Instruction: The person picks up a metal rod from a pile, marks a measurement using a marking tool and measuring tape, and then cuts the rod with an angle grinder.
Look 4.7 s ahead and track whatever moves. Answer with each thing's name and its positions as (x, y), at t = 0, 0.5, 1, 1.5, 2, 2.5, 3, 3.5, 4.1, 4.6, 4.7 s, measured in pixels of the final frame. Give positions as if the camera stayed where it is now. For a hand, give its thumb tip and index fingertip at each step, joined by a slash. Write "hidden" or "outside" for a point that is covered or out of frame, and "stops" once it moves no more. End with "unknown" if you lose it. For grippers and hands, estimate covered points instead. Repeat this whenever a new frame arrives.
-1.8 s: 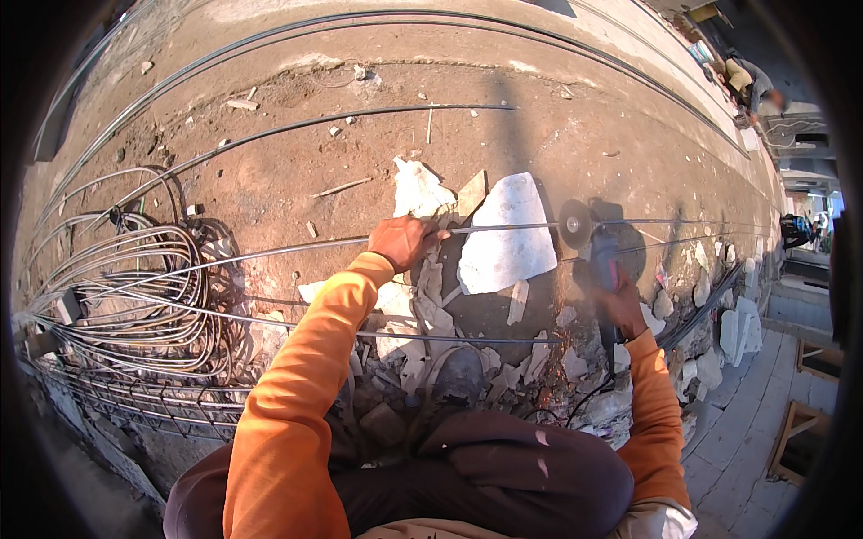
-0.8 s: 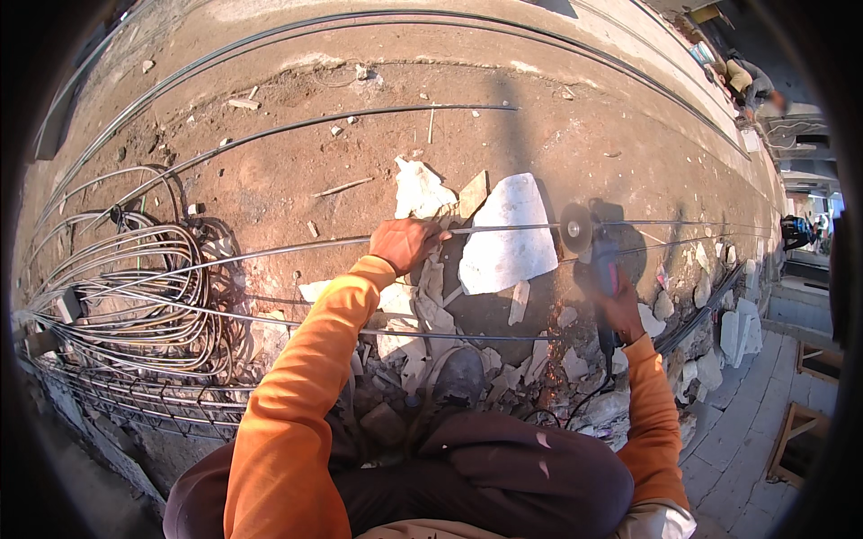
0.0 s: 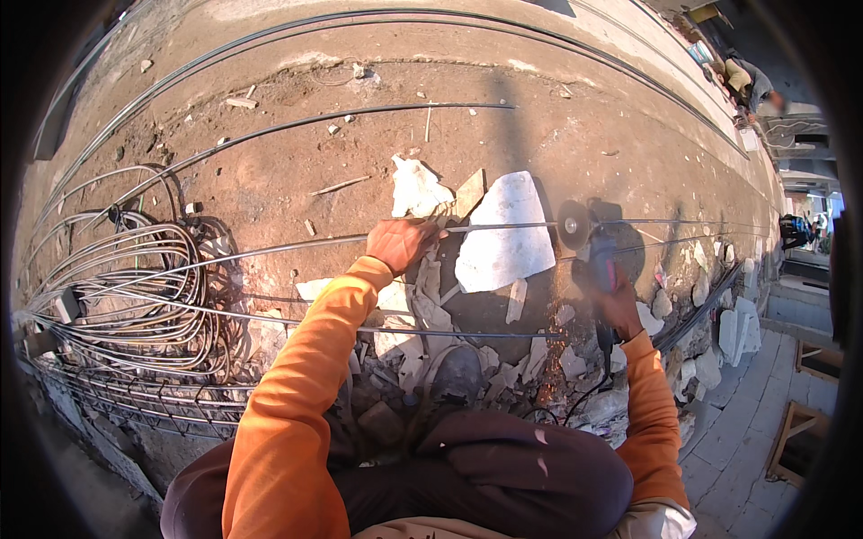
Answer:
angle grinder: (596, 256) (597, 255) (596, 256) (597, 256) (597, 257) (599, 259) (597, 257) (598, 261) (607, 278) (643, 311) (642, 311)
left hand: (442, 237)/(429, 234) (441, 239)/(432, 231) (437, 241)/(432, 232) (433, 241)/(434, 230) (433, 241)/(434, 230) (434, 241)/(434, 230) (437, 240)/(433, 231) (441, 238)/(431, 232) (441, 240)/(431, 234) (482, 271)/(486, 257) (519, 313)/(523, 301)
right hand: (590, 291)/(597, 269) (590, 289)/(597, 267) (590, 290)/(597, 269) (591, 291)/(598, 269) (592, 293)/(599, 269) (593, 295)/(601, 271) (592, 291)/(599, 267) (593, 296)/(601, 269) (602, 309)/(608, 287) (627, 323)/(620, 322) (626, 320)/(613, 319)

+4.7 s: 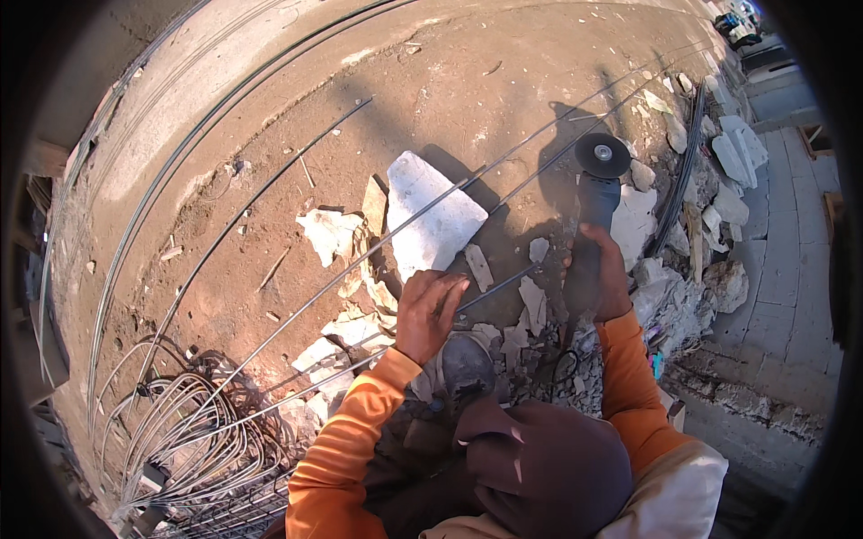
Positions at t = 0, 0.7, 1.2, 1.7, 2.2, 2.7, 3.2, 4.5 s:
angle grinder: (595, 209) (611, 232) (611, 259) (596, 265) (595, 275) stops
long steel rod: (367, 361) (367, 361) (367, 361) (367, 361) (367, 361) (341, 363) (318, 364) (282, 324)
left hand: (462, 290)/(460, 277) (533, 331)/(534, 322) (495, 351)/(508, 332) (325, 412)/(350, 396) (323, 413)/(322, 398) (309, 387)/(298, 368) (302, 381)/(298, 367) (256, 356)/(252, 347)
right hand: (587, 226)/(578, 231) (590, 233)/(570, 237) (589, 263)/(579, 264) (581, 277)/(578, 277) (579, 288)/(576, 293) (502, 317)/(502, 300) (389, 346)/(356, 323) (320, 296)/(302, 296)

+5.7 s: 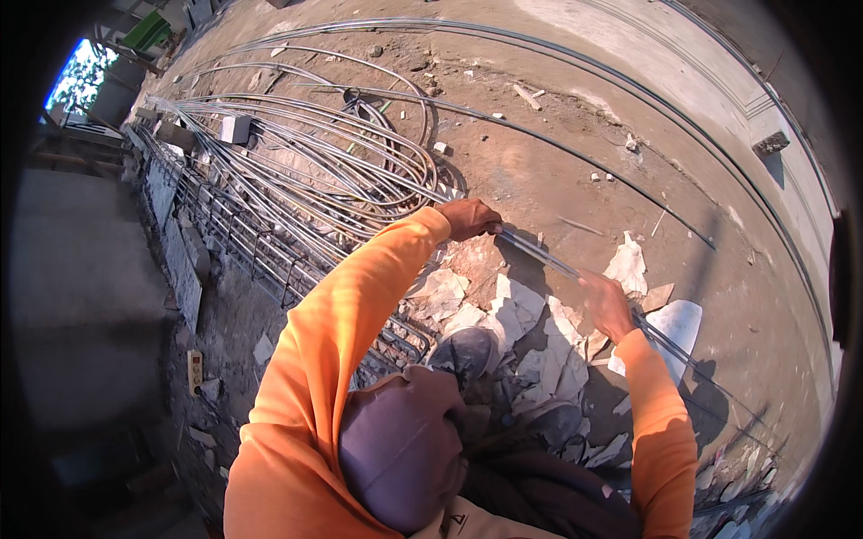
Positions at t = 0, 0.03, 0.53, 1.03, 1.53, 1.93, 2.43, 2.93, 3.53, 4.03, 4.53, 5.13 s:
long steel rod: (531, 245) (532, 245) (519, 250) (535, 251) (518, 258) (517, 246) (524, 265) stops
long steel rod: (531, 252) (532, 251) (517, 254) (534, 257) (516, 266) (514, 254) (523, 270) stops
teal and pink tape measure: outside outside outside outside outside outside outside outside (599, 438) (568, 395) (689, 400) (661, 385)
left hand: (499, 228)/(495, 230) (498, 227)/(494, 230) (519, 241)/(505, 238) (555, 276)/(535, 275) (564, 289)/(548, 286) (542, 268)/(529, 264) (565, 341)/(558, 332) (553, 380)/(557, 379) (566, 392)/(575, 388) (532, 362)/(531, 363) (434, 190)/(424, 221) (513, 255)/(528, 258)
right hand: (589, 280)/(581, 273) (587, 280)/(580, 272) (591, 298)/(591, 288) (554, 337)/(568, 316) (545, 358)/(545, 348) (584, 445)/(581, 440) outside outside (570, 423)/(571, 394) (539, 393)/(553, 380) (666, 399)/(668, 390) (650, 370)/(653, 366)

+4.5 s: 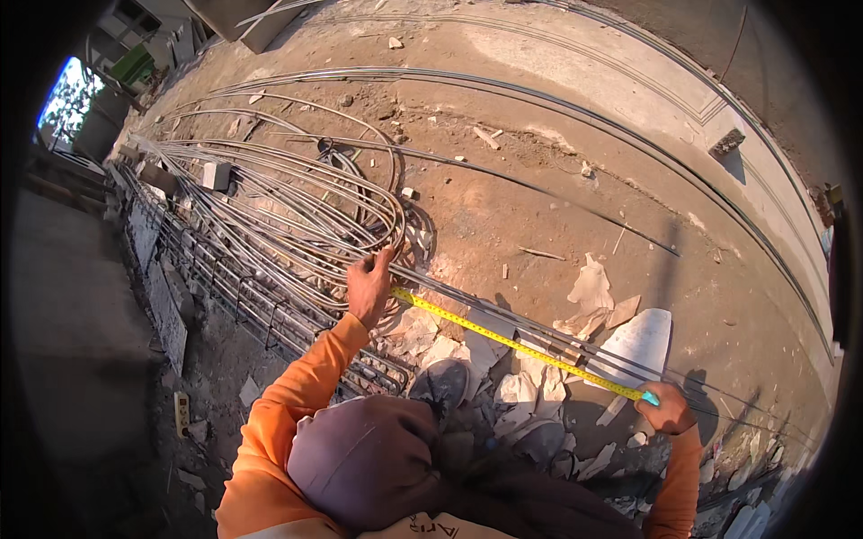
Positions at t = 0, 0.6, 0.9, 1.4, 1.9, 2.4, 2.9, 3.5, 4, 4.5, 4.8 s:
teal and pink tape measure: (651, 399) (616, 393) (595, 380) (627, 381) (627, 374) (625, 370) (640, 366) (640, 371) (688, 384) (717, 392) (724, 389)
left hand: (387, 247)/(383, 275) (463, 296)/(480, 297) (405, 279)/(419, 280) (323, 245)/(331, 247) (323, 250)/(331, 256) (311, 254)/(318, 262) (318, 245)/(322, 260) (456, 313)/(466, 297) (458, 310)/(462, 299) stops
right hand: (640, 403)/(641, 395) (617, 379)/(621, 376) (600, 373)/(609, 369) (640, 379)/(643, 380) (642, 376)/(646, 374) (635, 366)/(640, 362) (626, 371)/(629, 369) (619, 376)/(617, 374) (668, 392)/(669, 390) (697, 395)/(701, 390) (704, 389)/(708, 385)

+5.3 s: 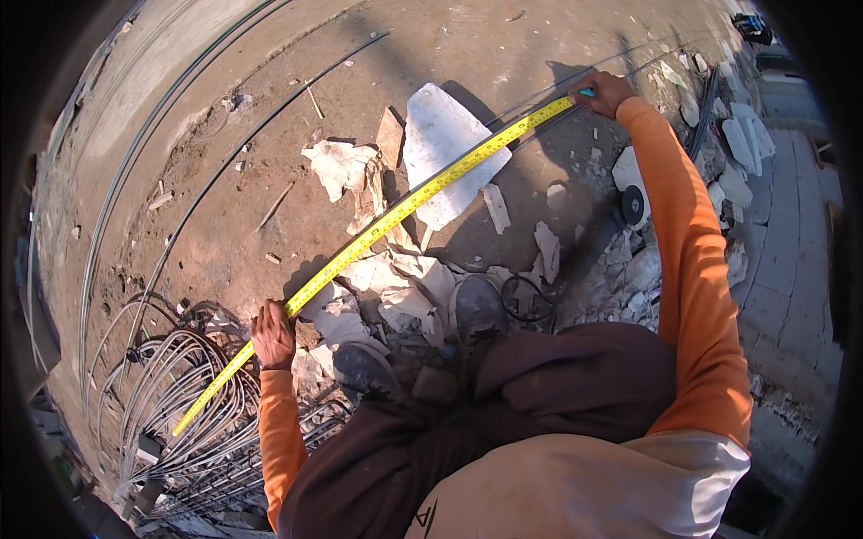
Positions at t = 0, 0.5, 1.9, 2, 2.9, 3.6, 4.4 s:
teal and pink tape measure: (587, 93) (608, 84) (599, 86) (598, 85) (496, 261) (486, 312) (655, 299)
left hand: (290, 313)/(279, 307) (289, 319)/(276, 306) (288, 318)/(274, 308) (288, 317)/(274, 308) (319, 356)/(307, 356) (445, 334)/(454, 323) (285, 310)/(273, 287)
right hand: (573, 100)/(574, 93) (596, 87)/(599, 80) (590, 88)/(592, 83) (590, 88)/(592, 83) (487, 292)/(489, 255) (465, 342)/(471, 302) (644, 302)/(655, 300)

